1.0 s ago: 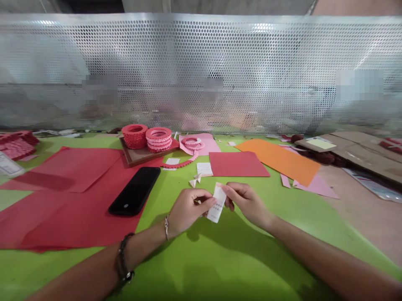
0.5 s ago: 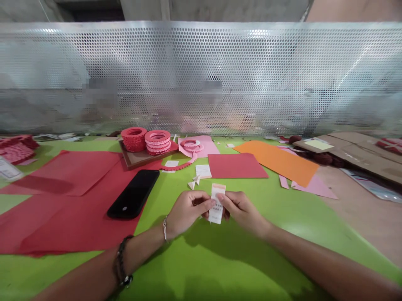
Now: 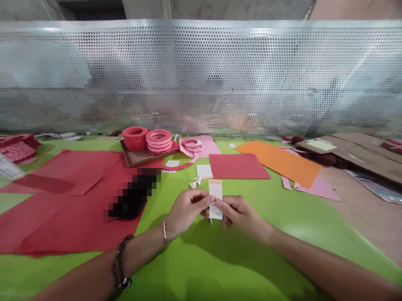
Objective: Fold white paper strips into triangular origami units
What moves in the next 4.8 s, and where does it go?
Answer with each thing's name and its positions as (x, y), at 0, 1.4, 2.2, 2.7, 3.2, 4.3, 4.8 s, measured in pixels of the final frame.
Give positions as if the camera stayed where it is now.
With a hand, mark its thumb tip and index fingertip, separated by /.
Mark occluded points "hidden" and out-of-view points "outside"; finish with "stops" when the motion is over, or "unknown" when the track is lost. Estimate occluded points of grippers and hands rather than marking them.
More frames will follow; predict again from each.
white printed paper strip: (215, 199) (216, 206) (215, 206) (216, 202) (218, 204) (217, 209) (219, 210)
left hand: (220, 199)/(215, 206) (217, 200)/(221, 206) (212, 199)/(214, 207) (213, 200)/(216, 205) (213, 202)/(216, 212) (215, 204)/(213, 219) (223, 211)/(224, 220)
right hand: (214, 202)/(213, 220) (215, 203)/(221, 214) (217, 203)/(215, 212) (217, 194)/(217, 202) (219, 194)/(223, 205) (216, 199)/(218, 207) (221, 199)/(217, 209)

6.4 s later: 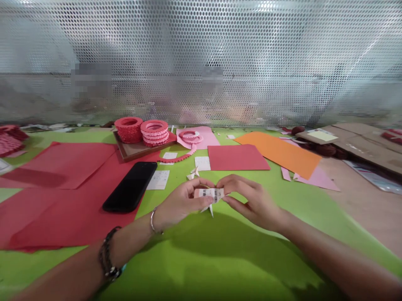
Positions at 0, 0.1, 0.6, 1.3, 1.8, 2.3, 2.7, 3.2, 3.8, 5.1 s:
white printed paper strip: (210, 195) (210, 196) (210, 195) (211, 188) (218, 195) (212, 202) (211, 207) (213, 210) (212, 212) (207, 198)
left hand: (216, 199)/(215, 191) (217, 201)/(217, 190) (217, 203)/(215, 185) (213, 196)/(207, 205) (215, 196)/(218, 201) (213, 195)/(213, 204) (215, 198)/(210, 210) (214, 200)/(211, 211) (213, 199)/(211, 208) (218, 202)/(219, 210)
right hand: (225, 196)/(221, 198) (222, 196)/(221, 198) (218, 193)/(223, 195) (214, 199)/(215, 202) (223, 191)/(226, 193) (221, 208)/(218, 213) (224, 211)/(222, 215) (216, 219)/(217, 209) (212, 205)/(219, 220) (220, 192)/(218, 207)

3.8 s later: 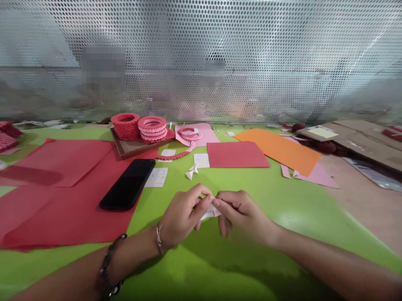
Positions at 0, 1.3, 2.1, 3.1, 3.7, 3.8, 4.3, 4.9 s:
white printed paper strip: (211, 210) (206, 196) (204, 199) (207, 194) (205, 191) (205, 191) (205, 193) (209, 196)
left hand: (212, 197)/(210, 207) (217, 200)/(218, 208) (215, 202)/(212, 222) (211, 191)/(216, 209) (211, 191)/(210, 201) (211, 188)/(209, 200) (219, 200)/(207, 210) (212, 194)/(205, 208)
right hand: (210, 203)/(218, 219) (219, 190)/(217, 206) (221, 197)/(213, 201) (218, 196)/(219, 196) (224, 205)/(214, 203) (227, 207)/(214, 202) (220, 218)/(216, 219) (215, 205)/(217, 204)

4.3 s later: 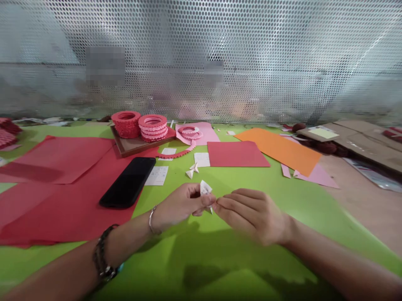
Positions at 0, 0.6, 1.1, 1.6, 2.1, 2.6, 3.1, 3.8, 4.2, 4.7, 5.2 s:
white printed paper strip: (206, 191) (210, 194) (210, 200) (210, 197) (213, 211) (213, 205) (212, 206) (208, 198) (209, 200) (216, 202) (216, 176)
left hand: (220, 198)/(208, 209) (212, 192)/(206, 207) (214, 193)/(206, 211) (213, 191)/(207, 215) (219, 196)/(202, 235) (218, 196)/(220, 227) (223, 209)/(217, 228) (220, 203)/(227, 217) (223, 202)/(222, 220) (217, 207)/(208, 229) (171, 176)/(169, 173)
right hand: (221, 216)/(217, 217) (216, 203)/(218, 202) (217, 212)/(215, 206) (220, 203)/(220, 204) (228, 219)/(218, 217) (221, 210)/(219, 213) (220, 205)/(219, 204) (218, 210)/(209, 205) (216, 201)/(208, 196) (217, 202)/(218, 206) (226, 174)/(221, 165)

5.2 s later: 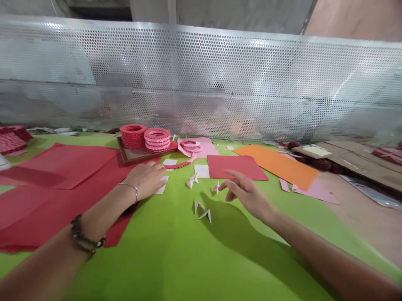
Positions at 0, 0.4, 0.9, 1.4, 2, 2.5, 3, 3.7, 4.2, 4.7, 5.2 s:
white printed paper strip: (161, 186) (179, 197) (183, 195) (203, 212) (202, 212) (209, 203) (216, 214) (214, 207) (215, 208) (208, 193) (211, 214)
left hand: (171, 184)/(169, 182) (173, 208)/(185, 185) (180, 200)/(188, 191) (197, 228)/(216, 184) (207, 205)/(207, 210) (209, 198)/(208, 202) (216, 209)/(215, 220) (215, 204)/(210, 213) (216, 205)/(208, 212) (210, 192)/(201, 202) (214, 198)/(209, 202)
right hand: (225, 182)/(221, 175) (219, 197)/(212, 196) (217, 205)/(210, 203) (217, 233)/(206, 193) (215, 227)/(199, 211) (215, 204)/(212, 208) (217, 201)/(215, 195) (216, 194)/(216, 210) (212, 204)/(206, 224) (224, 199)/(213, 200) (218, 213)/(216, 221)

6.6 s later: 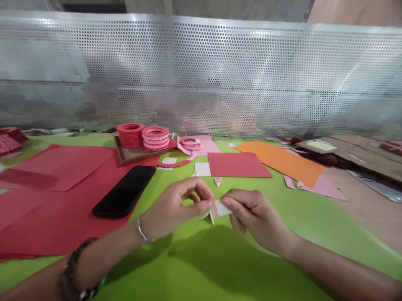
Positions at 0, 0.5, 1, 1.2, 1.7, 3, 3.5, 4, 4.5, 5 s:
white printed paper strip: (220, 208) (218, 210) (217, 210) (214, 210) (215, 213) (217, 200) (206, 204) (209, 201) (209, 195) (208, 187)
left hand: (209, 198)/(207, 199) (156, 171)/(149, 169) (156, 172)/(152, 172) (167, 168)/(165, 165) (214, 207)/(205, 226) (214, 196)/(224, 212) (218, 207)/(211, 201) (219, 211)/(213, 208) (216, 205)/(213, 191) (210, 195)/(203, 207)
right hand: (220, 198)/(228, 221) (219, 200)/(226, 222) (218, 201)/(226, 223) (217, 202)/(223, 223) (217, 204)/(226, 224) (223, 206)/(208, 190) (222, 214)/(215, 216) (219, 202)/(224, 205) (217, 201)/(221, 211) (216, 201)/(212, 202)

